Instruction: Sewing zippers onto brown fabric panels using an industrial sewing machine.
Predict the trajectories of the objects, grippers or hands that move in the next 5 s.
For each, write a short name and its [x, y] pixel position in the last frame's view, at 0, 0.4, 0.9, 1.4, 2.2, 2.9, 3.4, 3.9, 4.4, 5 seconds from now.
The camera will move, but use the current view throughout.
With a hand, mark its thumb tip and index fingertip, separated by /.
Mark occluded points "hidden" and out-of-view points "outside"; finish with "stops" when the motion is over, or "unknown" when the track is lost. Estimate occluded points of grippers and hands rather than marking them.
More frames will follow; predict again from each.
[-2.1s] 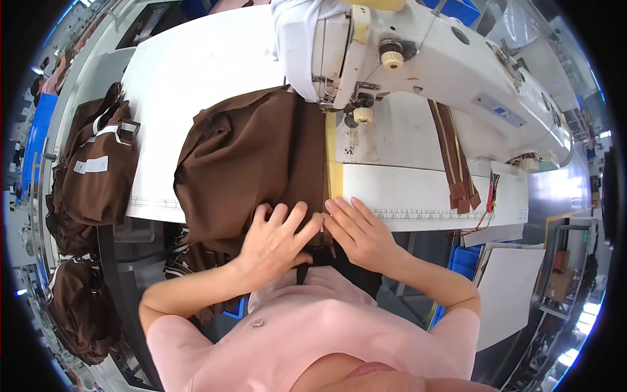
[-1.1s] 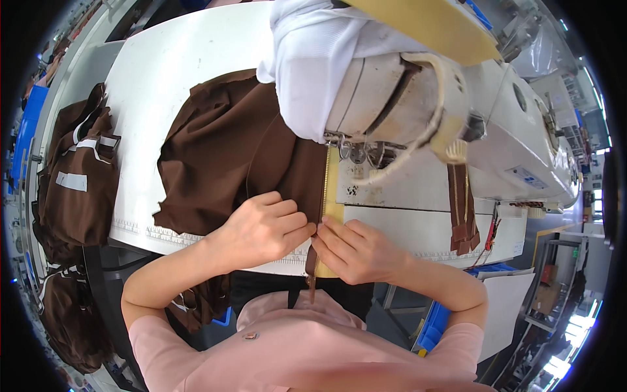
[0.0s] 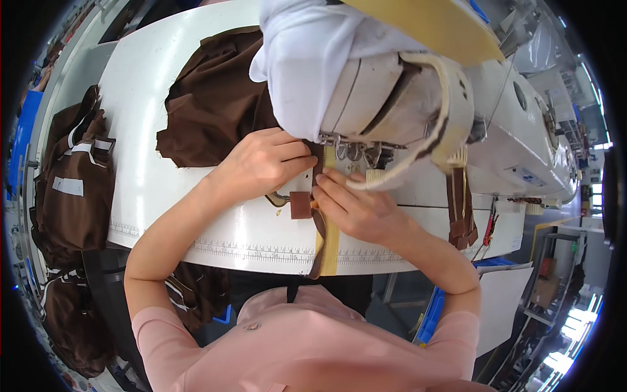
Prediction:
brown fabric panel with white stripes: [216, 103] [213, 83] [212, 76] [222, 50] [237, 61] [200, 170] [203, 165] [184, 162] [205, 178] [211, 146]
brown zipper with gold teeth: [317, 181] [319, 182] [306, 200] [319, 198] [320, 197] [312, 221] [309, 226] [306, 235] [307, 230] [315, 215]
left hand: [295, 168]/[307, 158] [285, 147]/[298, 141] [277, 157]/[289, 149] [262, 107]/[280, 87] [289, 31]/[291, 29] [291, 186]/[298, 169] [293, 164]/[296, 153] [281, 164]/[280, 156] [278, 167]/[287, 160] [283, 150]/[309, 139]
right hand: [324, 202]/[322, 191] [351, 171]/[348, 161] [318, 206]/[311, 185] [337, 186]/[330, 165] [329, 214]/[320, 206] [307, 202]/[296, 189] [317, 199]/[310, 183] [316, 208]/[320, 195] [319, 205]/[320, 193] [343, 180]/[339, 160]

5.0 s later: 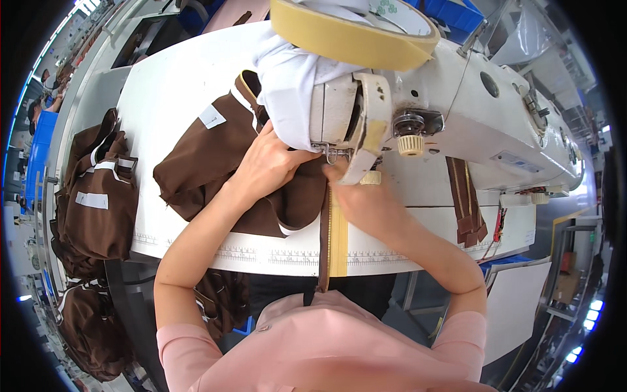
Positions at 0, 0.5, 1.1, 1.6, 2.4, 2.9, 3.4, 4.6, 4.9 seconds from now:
brown fabric panel with white stripes: [225, 162] [230, 163] [250, 202] [246, 158] [227, 116] [228, 115] [229, 115] [221, 109] [222, 177]
brown zipper with gold teeth: [325, 220] [326, 220] [327, 214] [329, 187] [324, 164] [325, 161] [324, 158] [296, 140] [284, 154]
left hand: [292, 162]/[314, 151] [274, 225]/[279, 218] [306, 288]/[313, 282] [310, 235]/[316, 227] [307, 167]/[316, 161] [310, 169]/[315, 161] [312, 166]/[315, 160] [287, 158]/[288, 149] [274, 221]/[273, 217]
right hand: [349, 186]/[344, 168] [352, 257]/[338, 245] [338, 282]/[333, 274] [336, 239]/[336, 232] [356, 183]/[350, 172] [346, 177]/[338, 168] [347, 178]/[337, 164] [330, 187]/[329, 178] [281, 219]/[280, 207]

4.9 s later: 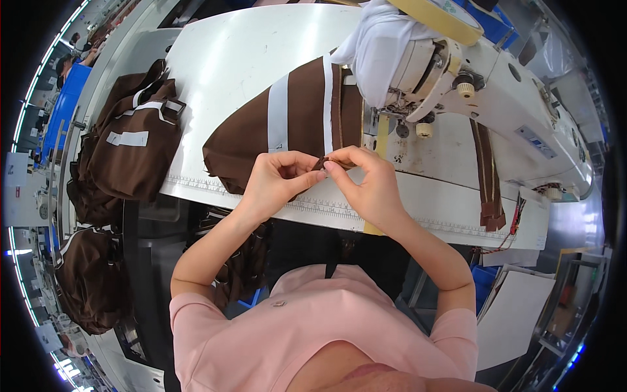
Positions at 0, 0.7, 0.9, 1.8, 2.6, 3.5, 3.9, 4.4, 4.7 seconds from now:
brown fabric panel with white stripes: [279, 122] [219, 219] [224, 252] hidden hidden hidden hidden hidden hidden
brown zipper with gold teeth: [338, 113] [232, 214] hidden hidden hidden hidden hidden hidden hidden
brown zipper with gold teeth: hidden hidden hidden [463, 153] [412, 152] [368, 260] [295, 273] [336, 231] [339, 228]
brown fabric panel with white stripes: [135, 147] [135, 147] [135, 147] [135, 147] [135, 147] [135, 147] [135, 147] [135, 147] [152, 137]
left hand: [321, 172]/[319, 170] [201, 244]/[187, 230] [209, 265]/[194, 255] [465, 162]/[461, 169] [404, 153]/[404, 156] [369, 238]/[356, 233] [305, 252]/[295, 249] [194, 66]/[198, 58] [103, 102]/[100, 98]
right hand: [330, 167]/[330, 157] [333, 245]/[320, 245] [373, 217]/[365, 212] [463, 184]/[464, 180] [467, 166]/[467, 152] [360, 261]/[358, 255] [312, 269]/[309, 270] [325, 238]/[330, 232] [347, 229]/[346, 231]

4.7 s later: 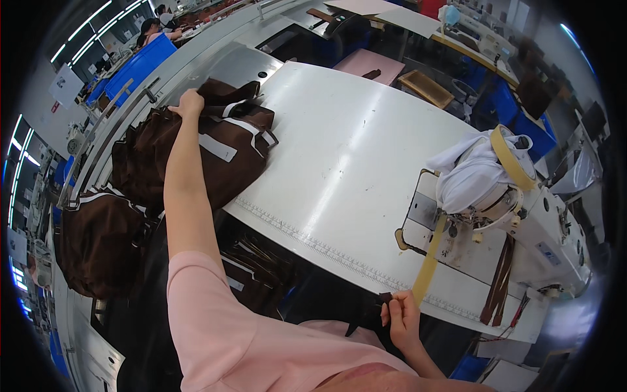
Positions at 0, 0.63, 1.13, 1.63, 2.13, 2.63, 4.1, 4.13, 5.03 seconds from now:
brown zipper with gold teeth: [385, 298] hidden hidden [426, 279] [420, 291] [420, 272] [420, 275] [419, 275] [418, 268]
brown fabric panel with white stripes: [223, 147] [329, 197] [335, 251] [342, 242] [345, 243] [343, 235] [357, 258] [357, 259] [360, 248]
stack of brown fabric panels: [211, 157] [211, 157] [200, 149] [206, 154] stops
left hand: [193, 87]/[190, 81] [356, 196]/[367, 187] [171, 100]/[160, 90] [408, 241]/[414, 219] [393, 212]/[409, 206] [394, 199]/[395, 192] [430, 226]/[432, 213] [430, 225]/[431, 212] [412, 219]/[420, 205]
right hand: [391, 300]/[389, 302] [368, 249]/[391, 224] [382, 273]/[381, 260] [440, 249]/[437, 236] [424, 273]/[425, 269] [436, 232]/[432, 233] [429, 255]/[431, 242] [430, 257]/[430, 245] [457, 263]/[466, 242]

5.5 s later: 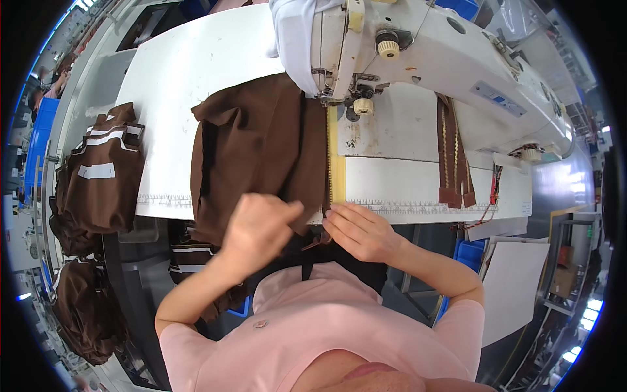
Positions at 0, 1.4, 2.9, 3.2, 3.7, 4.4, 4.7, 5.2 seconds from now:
brown zipper with gold teeth: [326, 176] [324, 171] [324, 156] [325, 154] [322, 166] [339, 174] [337, 168] [340, 162]
brown fabric panel with white stripes: [257, 157] [254, 93] [235, 81] [231, 87] [235, 88] [248, 93] stops
left hand: [275, 217]/[290, 196] [301, 162]/[314, 151] [300, 129]/[312, 123] [299, 132]/[312, 124] [301, 134]/[310, 130] [318, 187]/[316, 173] [305, 193]/[310, 185] [310, 192]/[313, 183]
right hand: [339, 232]/[330, 217] [339, 180]/[330, 169] [331, 191]/[330, 170] [332, 181]/[328, 168] [336, 200]/[328, 186] [351, 189]/[351, 180] [371, 166]/[362, 160] [394, 142]/[381, 140]

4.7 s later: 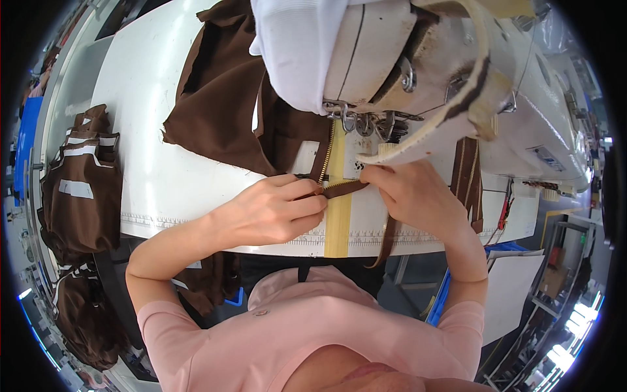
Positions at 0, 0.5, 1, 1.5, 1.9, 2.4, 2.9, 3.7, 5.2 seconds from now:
brown zipper with gold teeth: [341, 188] [345, 180] [332, 186] [323, 177] [326, 178] [329, 171] [332, 154] [348, 182] [337, 209]
brown fabric panel with white stripes: [233, 106] [233, 106] [233, 106] [217, 91] [221, 92] [224, 84] [220, 61] [220, 52] [184, 138]
left hand: [303, 218]/[309, 211] [308, 217]/[312, 209] [310, 215]/[314, 208] [304, 142]/[312, 134] [305, 145]/[318, 139] [304, 151]/[318, 137] [298, 128]/[311, 120] [291, 128]/[305, 121] [242, 227]/[229, 219]
right hand: [381, 189]/[371, 183] [408, 159]/[394, 156] [391, 208]/[386, 206] [332, 195]/[328, 170] [336, 194]/[332, 179] [341, 194]/[335, 182] [355, 169]/[341, 152] [336, 154]/[331, 141] [283, 153]/[281, 130]

